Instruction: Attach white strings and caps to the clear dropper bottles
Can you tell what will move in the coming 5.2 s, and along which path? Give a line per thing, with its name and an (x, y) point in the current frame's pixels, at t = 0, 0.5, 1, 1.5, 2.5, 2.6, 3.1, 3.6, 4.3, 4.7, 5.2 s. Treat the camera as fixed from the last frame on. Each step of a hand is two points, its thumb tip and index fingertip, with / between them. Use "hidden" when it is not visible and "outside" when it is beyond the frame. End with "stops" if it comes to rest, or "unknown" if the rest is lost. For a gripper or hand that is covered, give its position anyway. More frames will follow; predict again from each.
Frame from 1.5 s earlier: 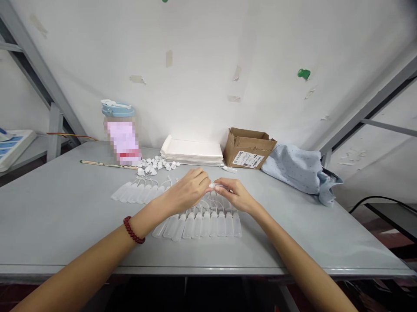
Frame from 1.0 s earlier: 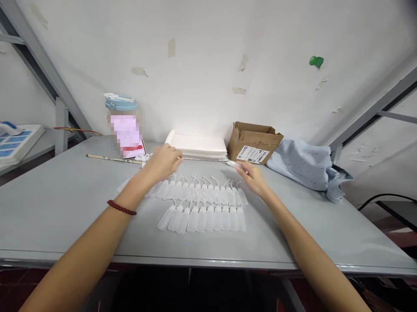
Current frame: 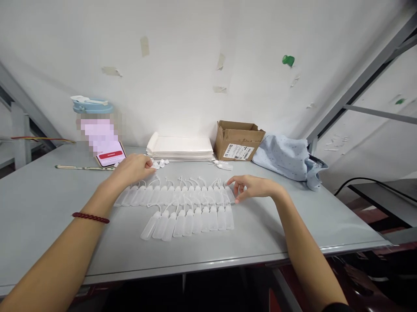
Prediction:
clear dropper bottle: (231, 196) (234, 183) (219, 171) (209, 187) (207, 188) (208, 187) (208, 187) (206, 186) (206, 181) (206, 178) (207, 177)
small white cap: (155, 165) (164, 163) (197, 176) (199, 179) (198, 183) (199, 182) (200, 181) (199, 181) (199, 179) stops
left hand: (153, 170)/(150, 172) (167, 166)/(162, 168) (203, 180)/(201, 181) (202, 180)/(206, 179) (200, 185)/(204, 185) (201, 184)/(203, 188) (200, 182)/(205, 183) (201, 180)/(200, 182) (200, 179)/(201, 179) (199, 177)/(195, 187) (202, 178)/(200, 186)
right hand: (236, 201)/(226, 188) (237, 192)/(230, 179) (215, 180)/(213, 170) (202, 177)/(206, 183) (204, 181)/(205, 186) (204, 181)/(206, 187) (201, 179)/(205, 186) (197, 185)/(200, 187) (203, 175)/(209, 187) (203, 184)/(201, 179) (206, 179)/(202, 179)

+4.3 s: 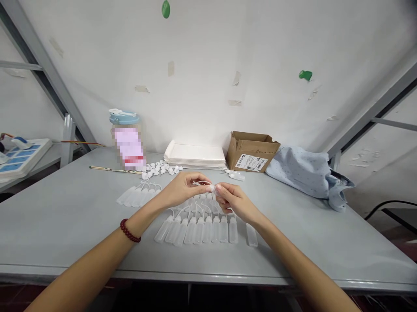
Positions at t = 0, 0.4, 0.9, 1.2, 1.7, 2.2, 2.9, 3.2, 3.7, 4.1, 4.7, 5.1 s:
clear dropper bottle: (218, 191) (218, 188) (219, 186) (218, 191) (221, 188) (237, 181) (237, 185) stops
clear dropper bottle: (251, 235) (251, 235) (251, 235) (251, 235) (251, 235) (251, 235) (251, 235) (251, 235) (255, 234) (262, 196) (214, 187) (214, 194)
small white cap: (212, 188) (209, 186) (212, 185) (210, 190) (213, 187) (230, 178) (229, 183) stops
small white cap: hidden hidden hidden hidden hidden hidden hidden (181, 167) (185, 169) (203, 175) (209, 181) (211, 182)
left hand: (213, 188)/(213, 188) (212, 186)/(207, 195) (214, 187)/(212, 194) (214, 192)/(207, 202) (211, 189)/(209, 190) (169, 161)/(171, 162) (177, 172)/(178, 175) (183, 167)/(181, 169) (187, 170)/(185, 169) (205, 178)/(202, 177) (212, 182)/(215, 182) (212, 182)/(217, 181)
right hand: (216, 185)/(221, 197) (215, 193)/(213, 188) (218, 188)/(214, 187) (217, 192)/(212, 190) (221, 186)/(218, 190) (236, 181)/(236, 179) (246, 191)/(246, 194) (251, 209)/(250, 210) (247, 246)/(246, 222) (250, 198)/(250, 183) (215, 176)/(219, 187) (212, 178)/(217, 196)

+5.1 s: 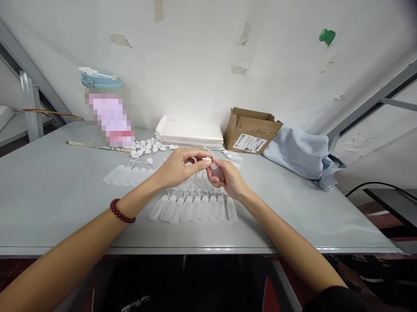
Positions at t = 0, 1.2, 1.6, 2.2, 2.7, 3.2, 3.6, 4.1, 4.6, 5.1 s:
clear dropper bottle: (217, 171) (214, 175) (213, 177) (212, 178) (213, 176) (212, 169) (214, 171) (209, 166) (209, 165) (210, 168)
small white cap: (209, 161) (210, 173) (207, 172) (208, 173) (207, 172) (202, 160) (203, 162) (204, 159) (204, 159) (204, 163)
left hand: (211, 161)/(216, 160) (213, 173)/(212, 179) (211, 174)/(215, 180) (210, 175)/(210, 179) (213, 174)/(211, 178) (207, 159)/(200, 167) (208, 164)/(205, 168) (208, 157)/(199, 171) (209, 162)/(205, 167) (206, 162)/(200, 172)
right hand: (211, 156)/(215, 176) (212, 159)/(213, 169) (211, 156)/(212, 168) (211, 158)/(211, 170) (215, 157)/(212, 166) (212, 162)/(208, 168) (212, 161)/(213, 173) (207, 167)/(202, 167) (207, 164)/(203, 169) (206, 167)/(202, 170)

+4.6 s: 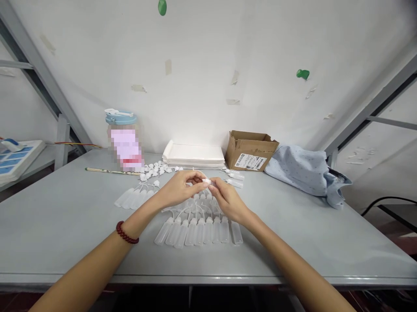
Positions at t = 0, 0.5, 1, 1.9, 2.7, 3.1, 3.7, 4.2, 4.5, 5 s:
clear dropper bottle: (211, 186) (212, 189) (212, 189) (210, 185) (209, 185) (212, 184) (234, 175) (236, 179) stops
small white cap: (207, 181) (207, 184) (206, 184) (202, 183) (203, 183) (206, 183) (227, 173) (227, 176) (228, 176) (232, 175)
left hand: (211, 184)/(207, 188) (209, 184)/(203, 193) (210, 186)/(210, 190) (208, 183)/(204, 189) (207, 182)/(202, 193) (208, 182)/(204, 192) (175, 162)/(176, 161) (176, 168)/(180, 168) (176, 169)/(180, 169) (176, 170)/(179, 173)
right hand: (209, 185)/(206, 190) (209, 188)/(205, 191) (209, 186)/(209, 195) (209, 187)/(208, 189) (210, 186)/(208, 189) (212, 185)/(210, 192) (233, 174)/(228, 170) (233, 183)/(230, 176) (234, 180)/(232, 172) (235, 227)/(232, 216)

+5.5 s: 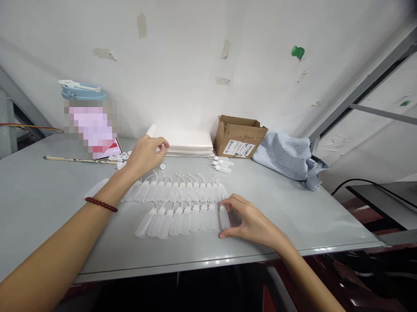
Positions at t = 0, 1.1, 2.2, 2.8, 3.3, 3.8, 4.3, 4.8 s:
clear dropper bottle: (224, 218) (200, 172) (199, 175) (199, 174) (198, 177) (200, 171) (199, 172) (213, 161)
small white cap: (164, 146) (195, 169) (194, 172) (195, 172) (193, 173) (192, 170) (192, 170) (207, 159)
left hand: (166, 148)/(168, 150) (197, 169)/(197, 172) (196, 172)/(195, 177) (196, 171)/(196, 176) (195, 173)/(192, 182) (196, 170)/(196, 174) (197, 169)/(197, 175) (194, 167)/(196, 158)
right hand: (221, 237)/(221, 209) (201, 176)/(192, 166) (200, 180)/(192, 168) (198, 178)/(195, 161) (195, 180)/(194, 178) (197, 173)/(199, 176) (198, 173)/(198, 172) (213, 161)/(212, 166)

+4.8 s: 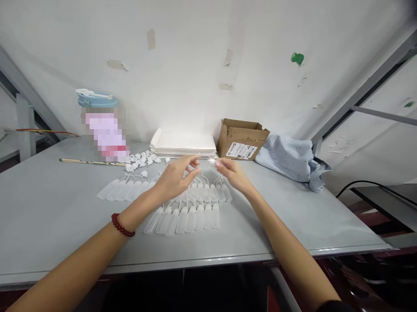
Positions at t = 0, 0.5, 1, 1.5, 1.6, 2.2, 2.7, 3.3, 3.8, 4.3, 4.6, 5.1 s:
clear dropper bottle: (217, 163) (230, 163) (227, 168) stops
clear dropper bottle: (227, 194) (227, 194) (227, 194) (227, 194) (227, 194) (227, 192) (231, 168) (207, 177) (208, 178) (207, 183) (204, 187) (204, 188)
small white cap: (211, 161) (224, 162) (219, 165) (220, 166) (220, 166) (220, 166) hidden hidden hidden hidden hidden hidden
small white cap: hidden hidden (144, 174) (149, 169) (151, 167) (167, 156) (185, 159) (203, 165) (203, 168) (202, 173) (199, 181) (198, 183)
left hand: (199, 168)/(200, 160) (173, 154)/(175, 150) (142, 168)/(145, 170) (149, 173)/(150, 173) (150, 170)/(149, 171) (170, 159)/(166, 159) (188, 160)/(186, 160) (205, 166)/(207, 164) (205, 169)/(204, 170) (204, 173)/(204, 178) (202, 181)/(203, 182) (201, 184)/(201, 185)
right hand: (217, 162)/(215, 168) (229, 161)/(223, 155) (233, 164)/(226, 164) (232, 170)/(228, 171) (231, 175)/(227, 176) (228, 207)/(221, 187) (230, 177)/(227, 160) (207, 174)/(200, 169) (206, 169)/(205, 176) (204, 171)/(202, 182) (202, 176)/(199, 189) (200, 176)/(203, 190)

